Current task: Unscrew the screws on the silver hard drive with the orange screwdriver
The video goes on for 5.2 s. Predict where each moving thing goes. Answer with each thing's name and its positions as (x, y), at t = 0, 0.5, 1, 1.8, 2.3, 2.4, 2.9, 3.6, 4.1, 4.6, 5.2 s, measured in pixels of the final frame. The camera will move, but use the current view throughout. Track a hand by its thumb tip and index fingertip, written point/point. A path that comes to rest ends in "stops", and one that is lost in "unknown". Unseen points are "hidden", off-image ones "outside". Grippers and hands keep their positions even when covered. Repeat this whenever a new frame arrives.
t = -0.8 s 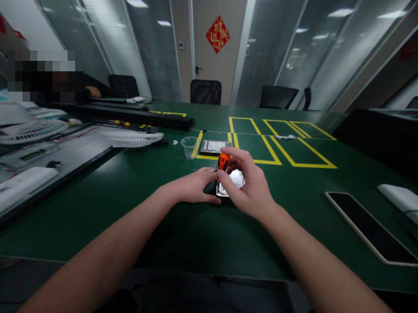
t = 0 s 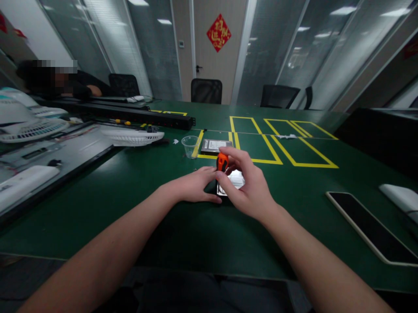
right hand: (219, 174)/(215, 152) (218, 174)/(214, 149) (221, 172)/(215, 148) (220, 170)/(221, 151) (226, 169)/(217, 149) (228, 168)/(217, 148) (226, 168)/(216, 148) (222, 170)/(217, 153) (232, 166)/(218, 148) (228, 167)/(216, 152) (225, 168)/(216, 152)

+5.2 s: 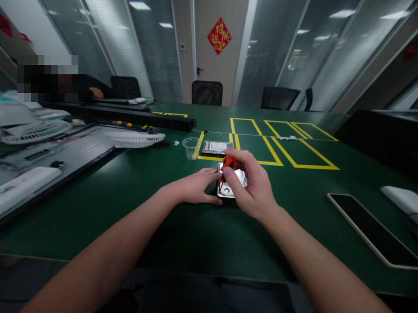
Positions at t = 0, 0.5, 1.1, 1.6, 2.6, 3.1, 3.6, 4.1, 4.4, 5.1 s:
right hand: (225, 169)/(217, 154) (235, 165)/(220, 150) (231, 166)/(219, 154) (229, 168)/(220, 153) (224, 170)/(220, 155) (223, 172)/(218, 156) (222, 170)/(220, 156) (231, 167)/(218, 153) (230, 167)/(220, 155) (222, 170)/(219, 155)

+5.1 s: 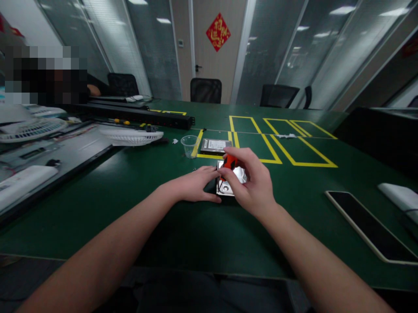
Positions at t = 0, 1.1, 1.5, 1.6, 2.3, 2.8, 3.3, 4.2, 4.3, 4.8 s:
right hand: (221, 168)/(218, 152) (228, 165)/(216, 152) (227, 165)/(220, 154) (225, 166)/(220, 156) (235, 163)/(218, 152) (228, 166)/(222, 157) (221, 169)/(227, 158) (234, 166)/(217, 151) (233, 166)/(218, 151) (227, 167)/(220, 155)

